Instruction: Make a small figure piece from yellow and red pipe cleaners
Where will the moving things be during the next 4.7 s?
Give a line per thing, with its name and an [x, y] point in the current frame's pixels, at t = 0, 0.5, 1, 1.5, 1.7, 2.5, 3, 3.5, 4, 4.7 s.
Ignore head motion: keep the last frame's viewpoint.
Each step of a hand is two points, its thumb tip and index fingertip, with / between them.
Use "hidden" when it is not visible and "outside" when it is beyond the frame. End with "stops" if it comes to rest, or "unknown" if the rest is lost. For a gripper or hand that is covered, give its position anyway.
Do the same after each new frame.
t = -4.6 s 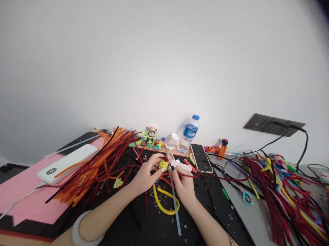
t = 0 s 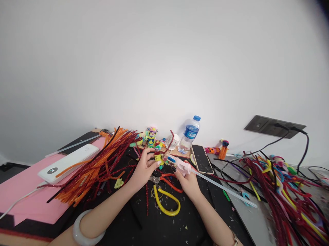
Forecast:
yellow pipe cleaner piece with red strand: [158, 159] [158, 159] [156, 160] [155, 160] [155, 160] [154, 161] [155, 158] [154, 158] [157, 158] [164, 166]
left hand: [160, 161]/[155, 152] [159, 161]/[155, 152] [159, 162]/[154, 152] [158, 162]/[153, 152] [157, 162]/[153, 152] [156, 164]/[153, 152] [157, 161]/[152, 152] [157, 162]/[153, 152] [159, 161]/[156, 152] [163, 168]/[164, 160]
right hand: [176, 169]/[173, 168] [175, 169]/[173, 168] [174, 171]/[171, 168] [174, 171]/[170, 168] [173, 171]/[171, 169] [172, 173]/[170, 170] [174, 170]/[173, 172] [173, 172]/[171, 170] [175, 169]/[173, 169] [177, 170]/[178, 160]

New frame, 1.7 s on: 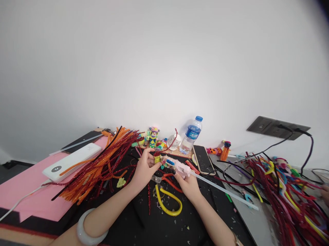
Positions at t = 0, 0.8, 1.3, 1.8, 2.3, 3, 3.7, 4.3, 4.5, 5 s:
yellow pipe cleaner piece with red strand: [157, 160] [156, 161] [157, 158] [157, 158] [159, 158] [166, 166] [169, 172] stops
left hand: [160, 162]/[155, 152] [158, 164]/[156, 152] [160, 161]/[155, 152] [159, 162]/[155, 152] [161, 161]/[158, 152] [166, 168]/[166, 160] [168, 176]/[172, 169] [169, 175]/[170, 165] stops
right hand: [175, 171]/[173, 169] [174, 173]/[172, 170] [177, 171]/[175, 172] [175, 172]/[173, 170] [177, 169]/[175, 169] [179, 170]/[181, 161] [183, 168]/[183, 178] stops

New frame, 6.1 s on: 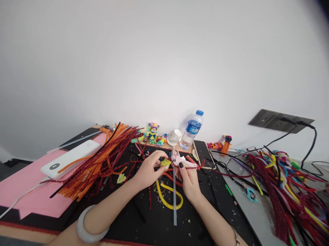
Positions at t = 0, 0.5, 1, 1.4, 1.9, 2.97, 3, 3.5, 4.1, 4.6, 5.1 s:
yellow pipe cleaner piece with red strand: [166, 163] [165, 166] [165, 170] [167, 171] [168, 173] [168, 171] [168, 171] [167, 171] [168, 173] [168, 171] [168, 169]
left hand: [166, 166]/[168, 160] [165, 170]/[170, 165] [165, 174]/[172, 162] [166, 176]/[173, 165] [167, 178]/[175, 167] [168, 176]/[174, 163] [168, 176]/[174, 163] [169, 174]/[173, 163] [170, 178]/[175, 166] [171, 178]/[172, 168] [171, 175]/[173, 169]

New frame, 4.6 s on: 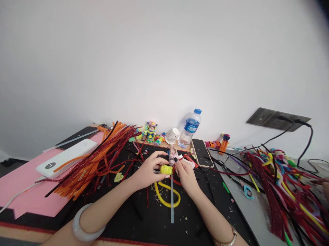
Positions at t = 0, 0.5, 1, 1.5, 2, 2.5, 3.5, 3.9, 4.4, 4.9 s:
yellow pipe cleaner piece with red strand: [166, 169] [166, 167] [166, 168] [164, 167] [159, 159] [156, 154] [153, 152] stops
left hand: [168, 176]/[170, 166] [168, 173]/[170, 167] [168, 175]/[168, 166] [168, 175]/[166, 166] [162, 163]/[161, 157] [158, 158]/[156, 152] stops
right hand: [176, 160]/[179, 172] [176, 160]/[179, 172] [174, 161]/[179, 173] [172, 165]/[177, 176] [174, 174]/[171, 173] [183, 164]/[182, 154] [176, 164]/[173, 158] [177, 164]/[174, 155] [177, 163]/[175, 160] [177, 162]/[175, 156]

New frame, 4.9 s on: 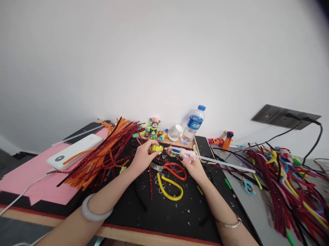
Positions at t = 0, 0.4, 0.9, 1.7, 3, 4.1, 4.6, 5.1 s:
yellow pipe cleaner piece with red strand: [157, 148] [157, 148] [158, 150] [158, 150] [156, 147] [166, 160] stops
left hand: [159, 152]/[158, 147] [159, 153]/[158, 148] [160, 153]/[159, 149] [159, 153]/[159, 149] [160, 151]/[156, 146] [167, 166]/[169, 160] [169, 167]/[169, 164] [168, 162]/[171, 160]
right hand: [181, 158]/[178, 152] [179, 159]/[176, 153] [179, 159]/[177, 154] [180, 159]/[178, 155] [184, 162]/[182, 150] [177, 157]/[176, 166] [175, 158]/[175, 166] [175, 158]/[181, 165]

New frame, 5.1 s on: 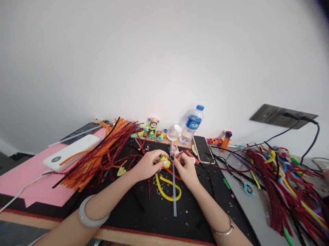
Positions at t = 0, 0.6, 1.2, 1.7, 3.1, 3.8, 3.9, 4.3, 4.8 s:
yellow pipe cleaner piece with red strand: [165, 162] [166, 162] [167, 162] [164, 164] [157, 151] stops
pink hot glue gun: [175, 152] [175, 152] [175, 152] [175, 152] [175, 155] [187, 152] [182, 153] [178, 156] [179, 155]
left hand: [166, 162]/[169, 159] [167, 165]/[170, 160] [167, 166]/[169, 162] [168, 170]/[167, 164] [159, 153]/[158, 151] [156, 151]/[156, 149] [155, 151]/[156, 149] [157, 151]/[157, 150] [158, 152]/[158, 151]
right hand: [174, 158]/[179, 165] [173, 159]/[179, 164] [174, 159]/[177, 163] [173, 159]/[176, 165] [183, 162]/[181, 151] [182, 156]/[181, 150] [180, 158]/[177, 153] [176, 161]/[175, 156] [177, 160]/[175, 155]

